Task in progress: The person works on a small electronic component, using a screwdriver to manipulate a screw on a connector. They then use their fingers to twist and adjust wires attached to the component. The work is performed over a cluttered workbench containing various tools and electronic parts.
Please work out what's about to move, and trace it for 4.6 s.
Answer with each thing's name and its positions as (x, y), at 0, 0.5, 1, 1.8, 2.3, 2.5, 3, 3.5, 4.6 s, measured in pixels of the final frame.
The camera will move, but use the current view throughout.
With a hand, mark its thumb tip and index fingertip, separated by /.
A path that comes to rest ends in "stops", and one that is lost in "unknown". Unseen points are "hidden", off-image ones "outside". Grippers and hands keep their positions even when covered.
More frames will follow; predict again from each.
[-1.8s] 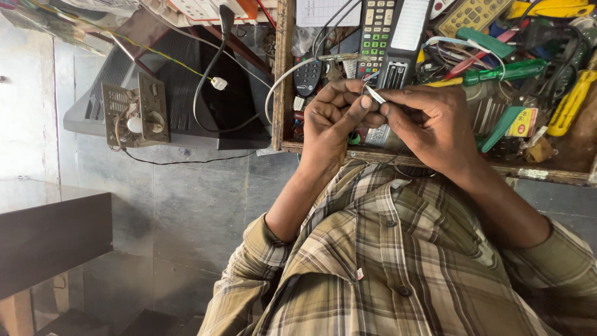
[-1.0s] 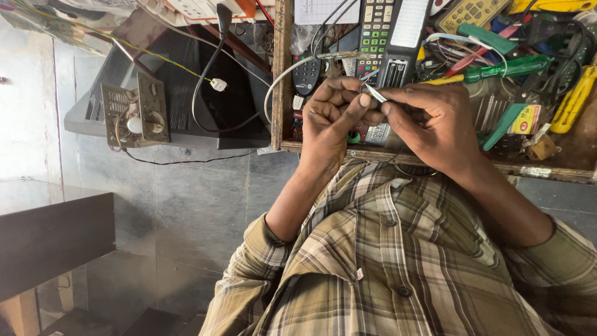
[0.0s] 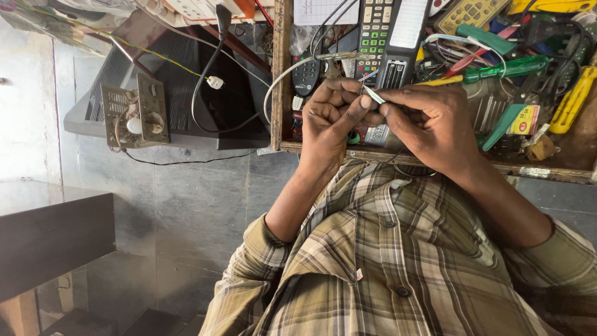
metal tweezers: (381, 100) (382, 99) (385, 94) (385, 97) (415, 95) (402, 89) stops
left hand: (365, 100)/(360, 86) (365, 100)/(362, 86) (366, 102)/(363, 85) (366, 96)/(367, 90) (363, 97)/(362, 91) (358, 97)/(358, 87) (359, 100)/(361, 93) (350, 99)/(356, 94) (354, 102)/(357, 101)
right hand: (386, 106)/(377, 91) (386, 106)/(379, 90) (388, 102)/(381, 82) (386, 103)/(377, 91) (391, 99)/(383, 84) (381, 94)/(369, 91) (376, 89)/(372, 88) (374, 91)/(371, 92) (378, 95)/(372, 90)

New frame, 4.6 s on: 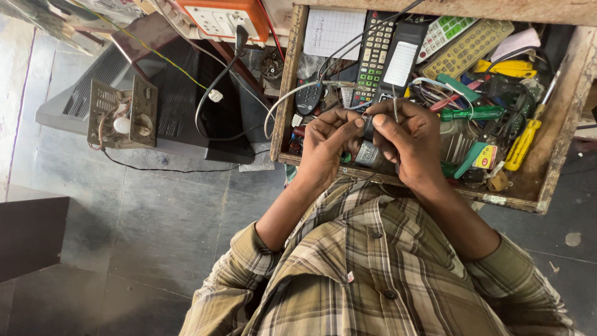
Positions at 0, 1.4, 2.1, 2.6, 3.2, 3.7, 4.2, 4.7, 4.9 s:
metal tweezers: (396, 114) (405, 117) (400, 124) (400, 122) (397, 121) (409, 115) stops
right hand: (379, 119)/(373, 115) (378, 123)/(380, 117) (375, 121)/(372, 120) (378, 123)/(372, 123) (375, 128)/(372, 127) (388, 119)/(380, 109) (384, 122)/(380, 120) (386, 121)/(378, 121) (390, 117)/(384, 119)

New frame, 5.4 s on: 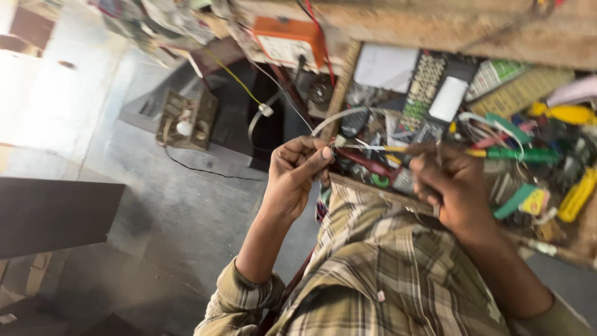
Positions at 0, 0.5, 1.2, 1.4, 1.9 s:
metal tweezers: (439, 163) (439, 133) (439, 77) (438, 81) (466, 89)
thin black wire: (359, 149) (341, 131) (307, 96) (390, 94) (393, 130)
left hand: (326, 150)/(326, 146) (168, 84)/(165, 54) (167, 64)/(174, 51) (239, 80)/(241, 80) (330, 119)/(328, 114)
right hand: (418, 163)/(410, 153) (312, 201)/(305, 202) (400, 87)/(399, 80) (403, 96)/(400, 90) (429, 98)/(430, 92)

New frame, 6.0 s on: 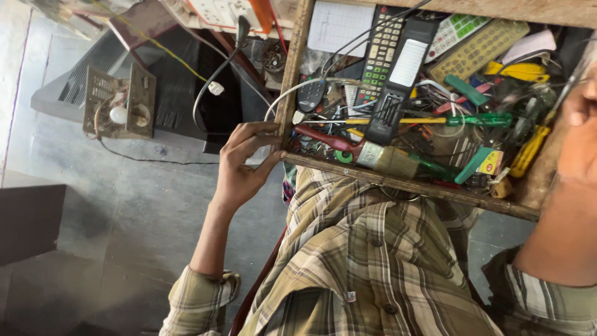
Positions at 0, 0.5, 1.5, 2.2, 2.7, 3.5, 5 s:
thin black wire: hidden (414, 143) (358, 142) (387, 164) (360, 160) (352, 158) (352, 156)
left hand: (284, 154)/(278, 139) (360, 167)/(367, 133) (346, 134)/(352, 115) (373, 158)/(380, 146) (359, 146)/(367, 142) (357, 143)/(363, 140) (358, 142)/(362, 139)
right hand: (596, 93)/(588, 104) (475, 130)/(478, 123) (363, 236)/(348, 214) (398, 145)/(400, 129) (391, 139)/(394, 122) (379, 135)/(382, 119) (375, 134)/(378, 121)

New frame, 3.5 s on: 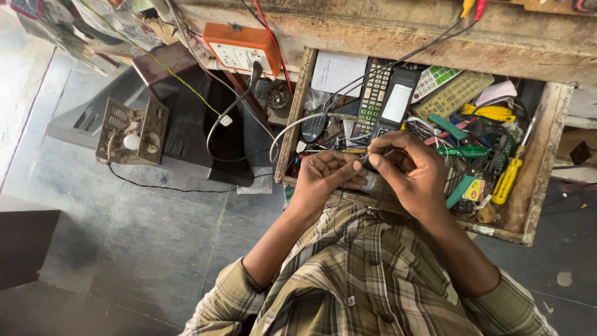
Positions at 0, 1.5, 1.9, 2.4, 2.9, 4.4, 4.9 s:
thin black wire: (351, 177) (351, 176) (352, 177) (355, 171) (356, 173) (354, 162) (359, 160)
left hand: (355, 164)/(360, 162) (355, 164)/(359, 161) (354, 163)/(357, 160) (350, 157)/(354, 156) (356, 165)/(359, 163) (351, 159)/(356, 152) (352, 158)/(354, 150)

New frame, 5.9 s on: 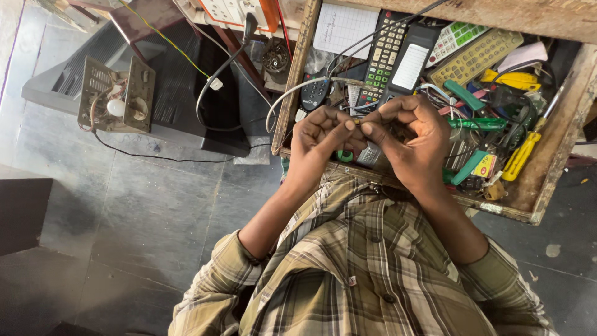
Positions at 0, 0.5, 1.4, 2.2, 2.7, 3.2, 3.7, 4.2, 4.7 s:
right hand: (368, 124)/(384, 111) (368, 127)/(381, 113) (369, 132)/(374, 113) (370, 132)/(383, 109) (377, 132)/(370, 122) (372, 137)/(369, 132) (373, 137)/(369, 129) (378, 136)/(377, 130) (375, 138)/(382, 121)

